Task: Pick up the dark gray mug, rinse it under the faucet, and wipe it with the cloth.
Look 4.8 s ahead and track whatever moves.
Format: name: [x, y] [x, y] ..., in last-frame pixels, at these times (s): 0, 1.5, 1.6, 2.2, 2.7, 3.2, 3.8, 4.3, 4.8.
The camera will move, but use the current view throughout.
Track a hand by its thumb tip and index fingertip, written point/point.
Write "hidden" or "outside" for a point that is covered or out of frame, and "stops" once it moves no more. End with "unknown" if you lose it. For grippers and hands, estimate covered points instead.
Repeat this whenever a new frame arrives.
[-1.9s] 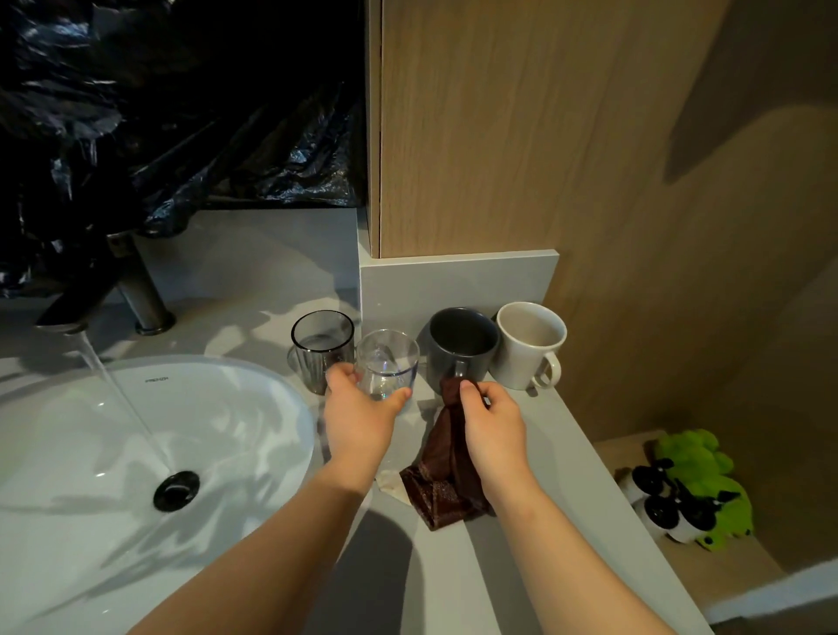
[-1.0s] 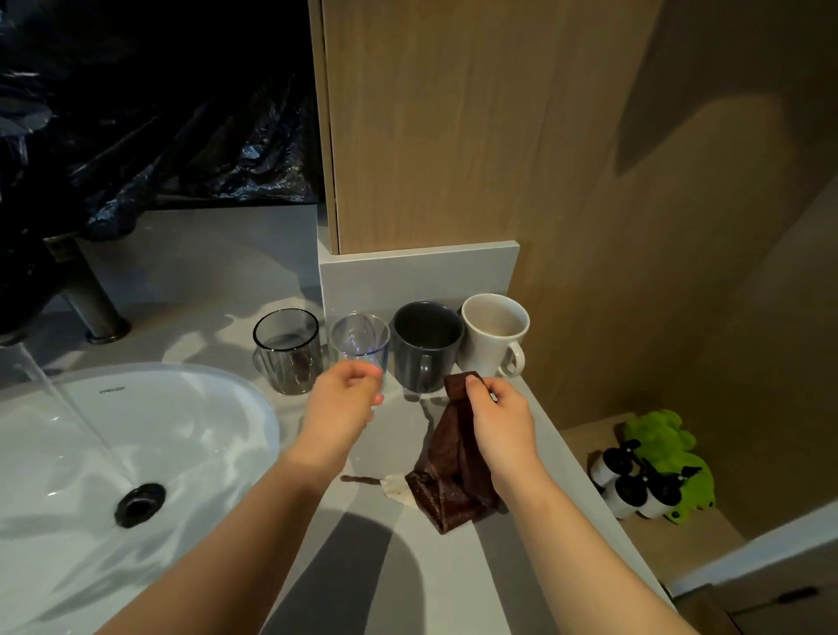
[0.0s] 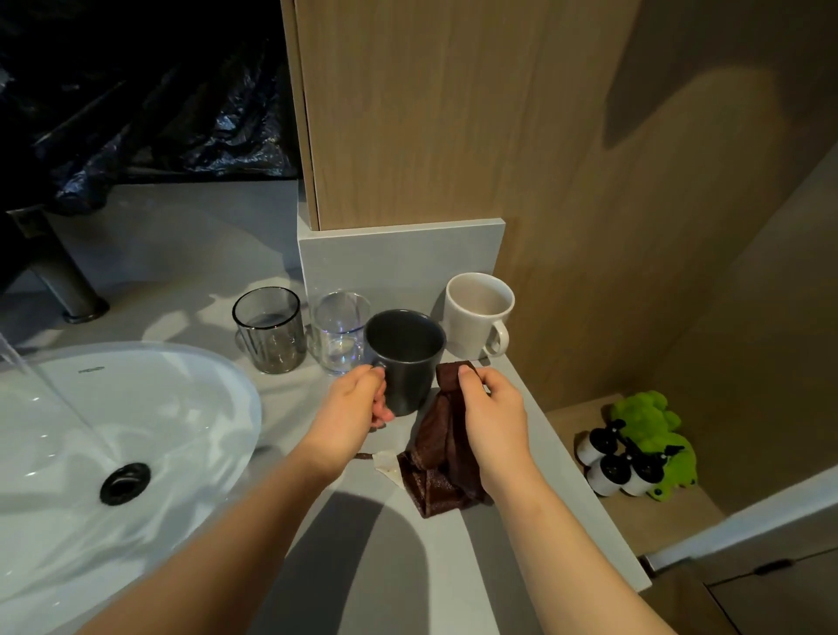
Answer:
dark gray mug: [403, 359] outside [2, 401] outside outside [8, 408] [19, 434] [26, 425] [9, 414]
brown cloth: [441, 448] [120, 437] [119, 442] [117, 434] [116, 424] [126, 418] [131, 423] [82, 400] [99, 388]
left hand: [374, 367]/[379, 397] outside [12, 405]/outside [5, 407]/outside [21, 424]/[3, 450] [46, 429]/[51, 439] [21, 406]/outside [30, 397]/outside [26, 384]/outside
right hand: [467, 361]/[451, 374] [149, 372]/[131, 391] [152, 379]/[135, 399] [148, 369]/[131, 387] [143, 359]/[124, 375] [151, 354]/[133, 372] [152, 355]/[136, 372] [75, 365]/[60, 371] [85, 352]/[135, 341]

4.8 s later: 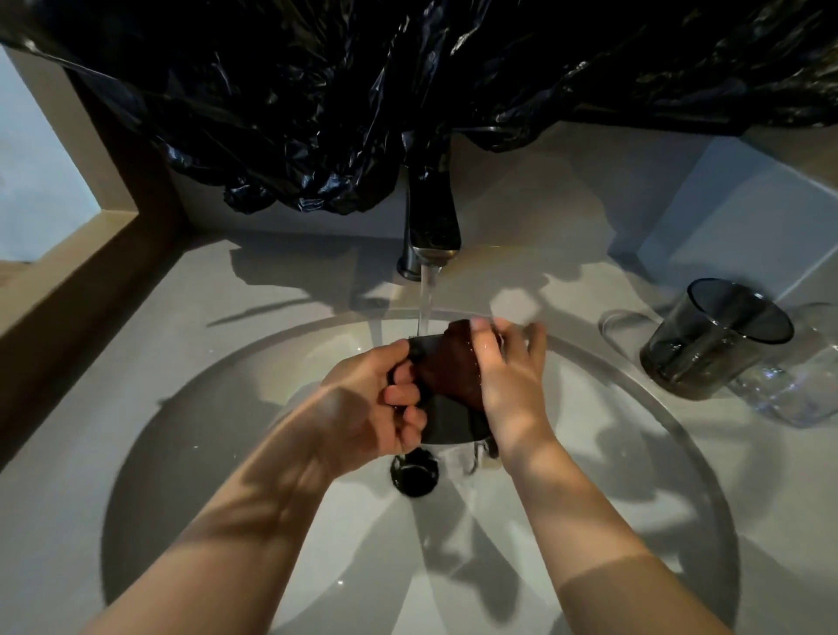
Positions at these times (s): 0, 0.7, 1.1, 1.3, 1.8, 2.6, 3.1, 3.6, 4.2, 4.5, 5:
dark gray mug: [445, 390] [428, 377] [414, 390] [413, 383] [411, 382] [404, 374] [406, 370] [403, 371] [397, 371] [399, 370] [393, 372]
brown cloth: [457, 365] [472, 387] [428, 373] [428, 366] [423, 368] [420, 380] [439, 380] [424, 392] [416, 399] [413, 396] [408, 399]
left hand: [407, 346]/[393, 380] [409, 322]/[406, 313] [400, 328]/[410, 329] [402, 319]/[407, 322] [404, 321]/[408, 324] [401, 311]/[404, 317] [396, 304]/[403, 307] [397, 312]/[406, 316] [402, 313]/[415, 318] [401, 315]/[411, 315] [387, 309]/[402, 312]
right hand: [468, 320]/[488, 314] [474, 314]/[415, 345] [426, 328]/[434, 326] [424, 329]/[435, 321] [397, 345]/[420, 300] [408, 338]/[421, 292] [442, 310]/[447, 289] [437, 322]/[449, 290] [418, 328]/[425, 283] [413, 340]/[428, 287] [405, 335]/[408, 281]

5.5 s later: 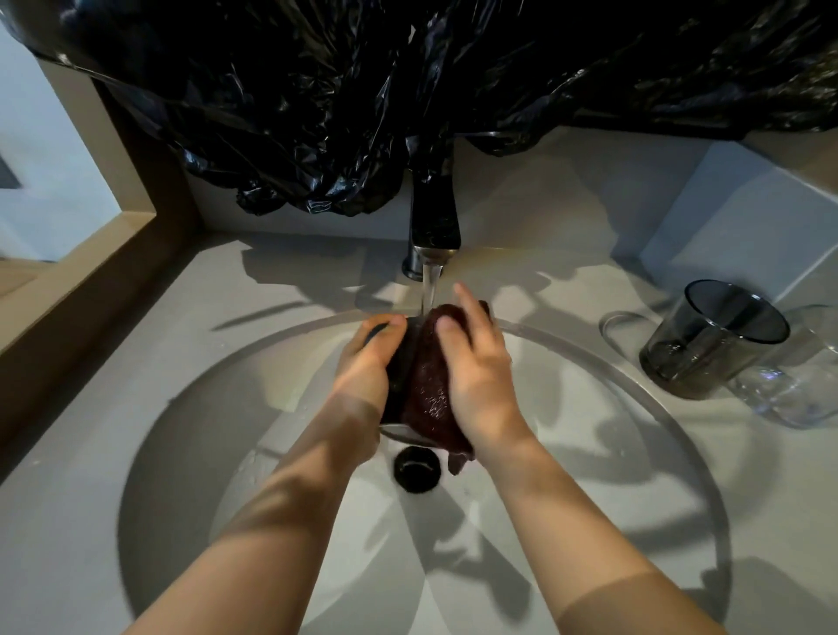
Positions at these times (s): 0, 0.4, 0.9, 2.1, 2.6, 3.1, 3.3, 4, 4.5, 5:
dark gray mug: [405, 374] [397, 362] [409, 359] [395, 350] [416, 355] [435, 360] [443, 370] [405, 355] [394, 364] [392, 353]
brown cloth: [431, 385] [418, 386] [437, 381] [419, 379] [448, 386] [474, 393] [482, 410] [444, 381] [427, 404] [432, 407]
left hand: [402, 314]/[415, 319] [373, 301]/[396, 315] [358, 297]/[355, 303] [420, 299]/[411, 303] unknown
right hand: [433, 309]/[444, 273] [425, 322]/[449, 279] [463, 302]/[453, 283] [431, 310]/[449, 265] unknown

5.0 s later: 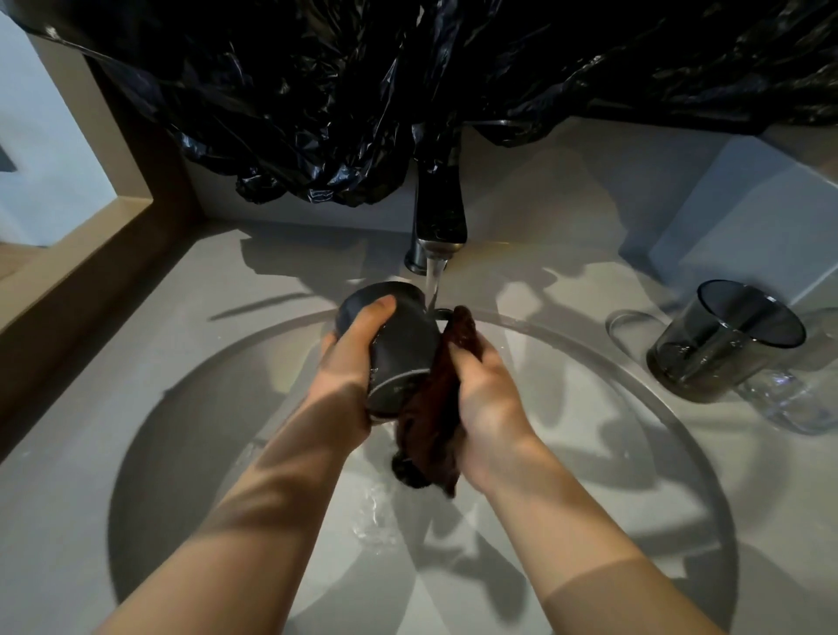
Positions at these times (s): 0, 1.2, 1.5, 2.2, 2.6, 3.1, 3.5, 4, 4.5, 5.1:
dark gray mug: [393, 348] [394, 363] [410, 351] [419, 366] [431, 372] [437, 375] [395, 340] [417, 382] [424, 363] [377, 346]
brown cloth: [433, 405] [434, 362] [465, 376] [456, 407] [485, 399] [503, 362] [432, 401] [475, 405] [457, 385] [438, 376]
left hand: [402, 298]/[383, 319] [403, 323]/[412, 335] [413, 330]/[412, 327] [431, 334]/[418, 323] [434, 358]/[429, 314] [425, 351]/[435, 350] [390, 276]/[357, 299] [411, 312]/[444, 355] [444, 349]/[423, 330] [361, 301]/[404, 337]
right hand: [443, 338]/[437, 322] [449, 305]/[436, 270] [467, 290]/[421, 313] [471, 316]/[437, 321] [476, 317]/[441, 330] [492, 297]/[461, 310] [473, 328]/[445, 343] [471, 288]/[439, 308] [505, 294]/[508, 321] [404, 385]/[412, 332]

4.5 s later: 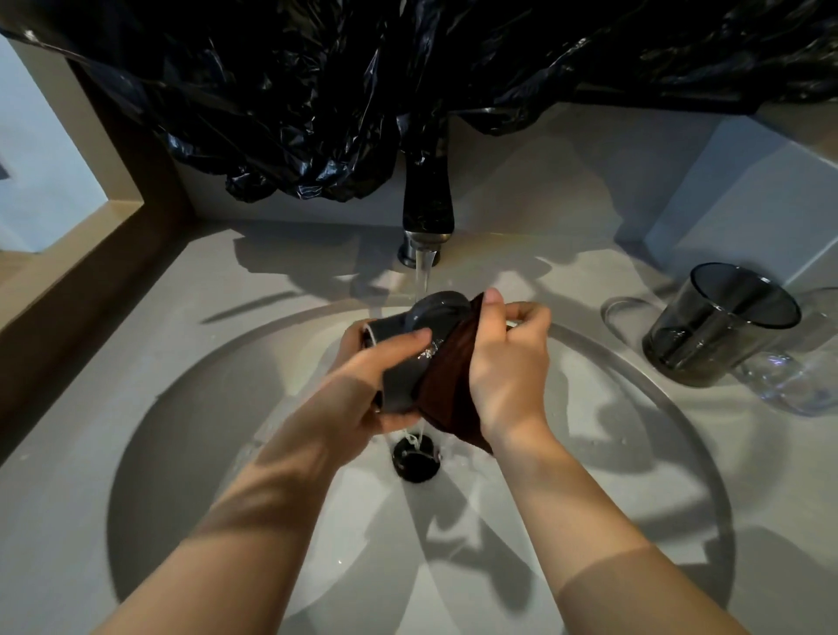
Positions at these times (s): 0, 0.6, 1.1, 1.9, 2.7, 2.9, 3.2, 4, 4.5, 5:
dark gray mug: [418, 356] [370, 340] [384, 338] [405, 353] [411, 346] [403, 350] [401, 337] [412, 347] [408, 360] [411, 355]
brown cloth: [452, 377] [431, 368] [463, 362] [431, 445] [423, 446] [421, 447] [438, 440] [481, 342] [457, 388] [428, 444]
left hand: [435, 341]/[416, 323] [352, 296]/[397, 331] [349, 302]/[395, 345] [379, 291]/[389, 314] [367, 277]/[400, 321] [374, 278]/[390, 297] [386, 294]/[397, 278] [377, 282]/[403, 305] [399, 302]/[409, 319] [393, 300]/[402, 301]
right hand: [497, 284]/[500, 312] [398, 378]/[404, 326] [439, 318]/[441, 309] [398, 402]/[381, 344] [403, 399]/[381, 355] [402, 401]/[373, 353] [381, 365]/[372, 343] [379, 387]/[389, 359] [396, 410]/[391, 375] [394, 409]/[383, 359]

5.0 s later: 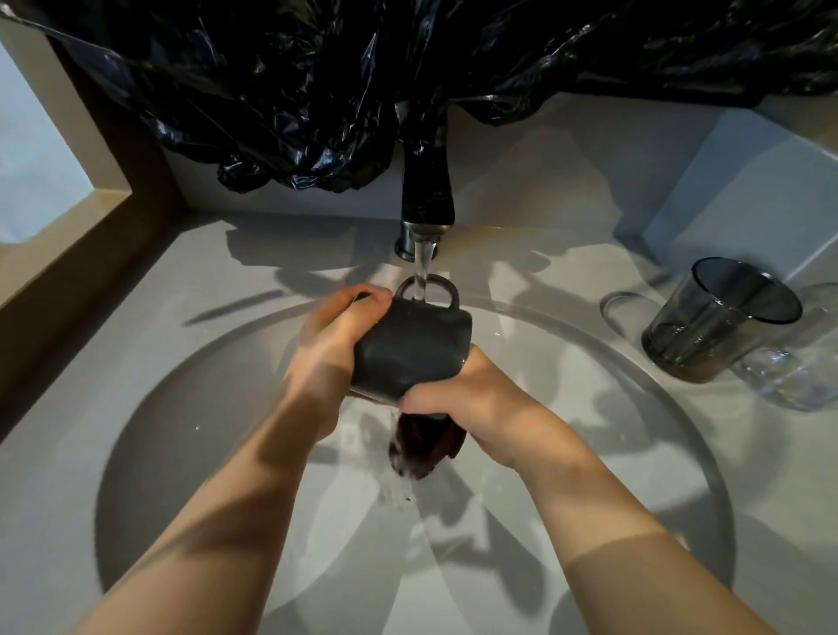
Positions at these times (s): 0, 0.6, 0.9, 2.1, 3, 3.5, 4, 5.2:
dark gray mug: [410, 350] [402, 353] [389, 346] [413, 344] [424, 341] [420, 346] [394, 355] [393, 380]
brown cloth: [427, 440] [449, 437] [438, 347] [436, 421] [468, 375] [468, 403] [446, 332] [414, 349]
left hand: [392, 293]/[400, 294] [374, 297]/[393, 318] [372, 315]/[400, 333] [385, 287]/[393, 292] [408, 286]/[397, 281] [403, 288]/[393, 291] [381, 316]/[413, 339] [393, 335]/[405, 358]
right hand: [392, 405]/[381, 354] [381, 419]/[372, 368] [394, 391]/[383, 323] [390, 376]/[384, 339] [472, 287]/[443, 300] [460, 290]/[442, 315] [400, 320]/[413, 314] [400, 328]/[395, 286]

